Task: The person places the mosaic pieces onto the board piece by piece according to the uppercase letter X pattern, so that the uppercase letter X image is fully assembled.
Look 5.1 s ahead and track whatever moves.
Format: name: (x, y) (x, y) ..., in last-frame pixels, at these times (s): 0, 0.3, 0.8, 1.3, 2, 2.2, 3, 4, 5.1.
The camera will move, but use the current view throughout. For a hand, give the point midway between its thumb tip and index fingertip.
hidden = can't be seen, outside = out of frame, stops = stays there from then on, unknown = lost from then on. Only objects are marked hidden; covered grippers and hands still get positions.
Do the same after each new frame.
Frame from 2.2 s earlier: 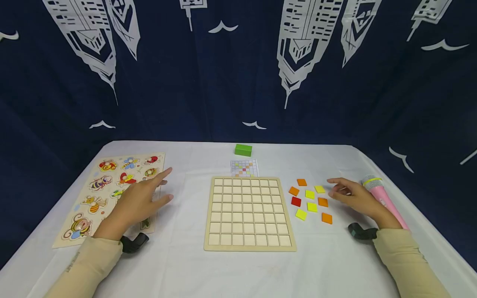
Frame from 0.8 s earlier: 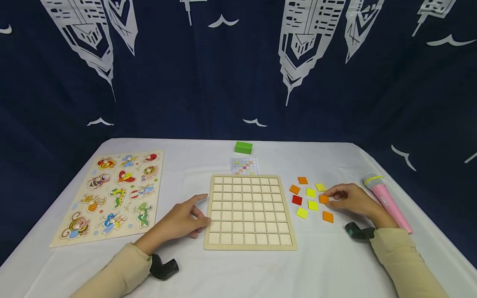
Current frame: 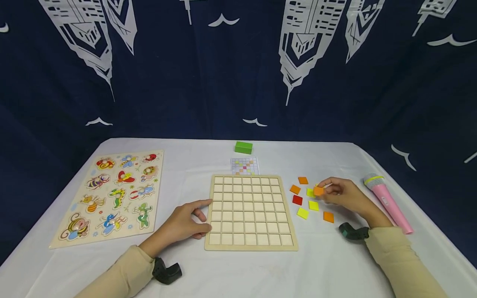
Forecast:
orange square tile: (318, 191) (311, 188) (296, 185) (283, 183) (264, 182) (258, 182) (238, 185) (228, 187) (227, 187)
right hand: (325, 192) (317, 188) (304, 186) (290, 184) (271, 184) (265, 184) (244, 187) (234, 187) (245, 183)

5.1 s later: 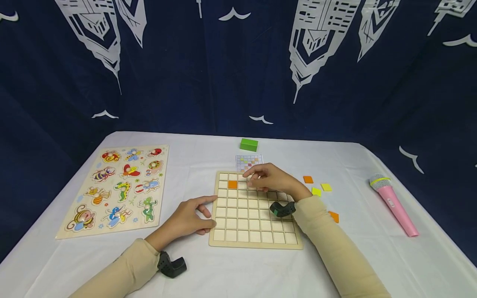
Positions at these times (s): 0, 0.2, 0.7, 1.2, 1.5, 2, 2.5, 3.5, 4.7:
yellow square tile: (308, 212) (308, 212) (308, 212) (308, 212) (308, 212) (308, 212) (308, 212) (304, 202) (275, 185)
right hand: (251, 181) (258, 181) (281, 184) (303, 193) (311, 204) (315, 211) (315, 213) (311, 204) (282, 186)

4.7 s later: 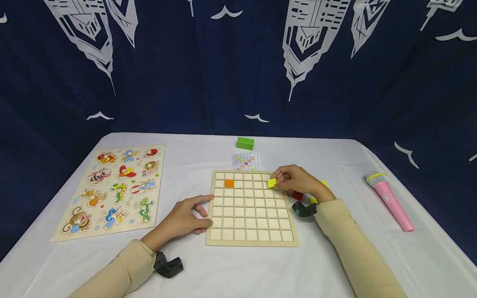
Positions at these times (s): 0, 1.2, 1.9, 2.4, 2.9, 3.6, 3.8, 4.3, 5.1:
orange square tile: (296, 186) (296, 186) (296, 186) (296, 186) (297, 185) (295, 184) (296, 183) (290, 177) (269, 179)
right hand: (278, 184) (275, 185) (289, 180) (299, 179) (303, 185) (303, 187) (302, 185) (297, 178) (276, 180)

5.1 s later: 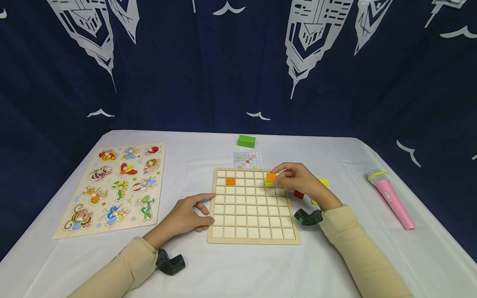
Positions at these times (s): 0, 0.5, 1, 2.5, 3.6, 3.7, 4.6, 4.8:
orange square tile: (271, 177) (255, 182) (245, 187) (240, 190) stops
right hand: (278, 178) (261, 184) (251, 189) (251, 186) (299, 175) (304, 176) (321, 189) (322, 189)

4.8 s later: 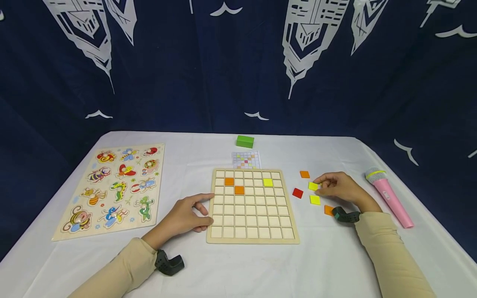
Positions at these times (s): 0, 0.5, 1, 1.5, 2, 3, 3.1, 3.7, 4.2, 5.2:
yellow square tile: (313, 186) (313, 185) (310, 180) (300, 179) (290, 181) (267, 187) (264, 188) (260, 190) stops
right hand: (320, 188) (320, 188) (316, 182) (307, 180) (298, 183) (274, 188) (271, 188) (267, 190) (265, 192) (297, 187)

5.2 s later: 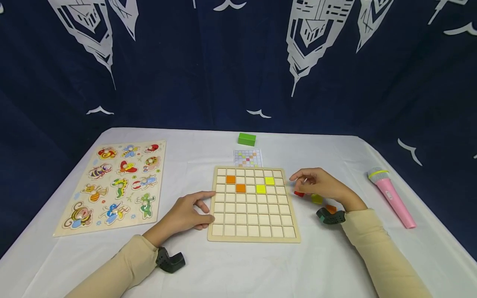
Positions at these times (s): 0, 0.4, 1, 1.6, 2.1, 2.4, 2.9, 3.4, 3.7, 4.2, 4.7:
red square tile: (299, 193) (299, 193) (299, 192) (300, 189) (296, 183) (291, 183) (280, 184) (269, 191) (263, 193) (255, 196) (251, 197)
right hand: (299, 186) (307, 189) (306, 192) (307, 192) (305, 185) (300, 184) (288, 185) (277, 193) (270, 195) (263, 197) (259, 199)

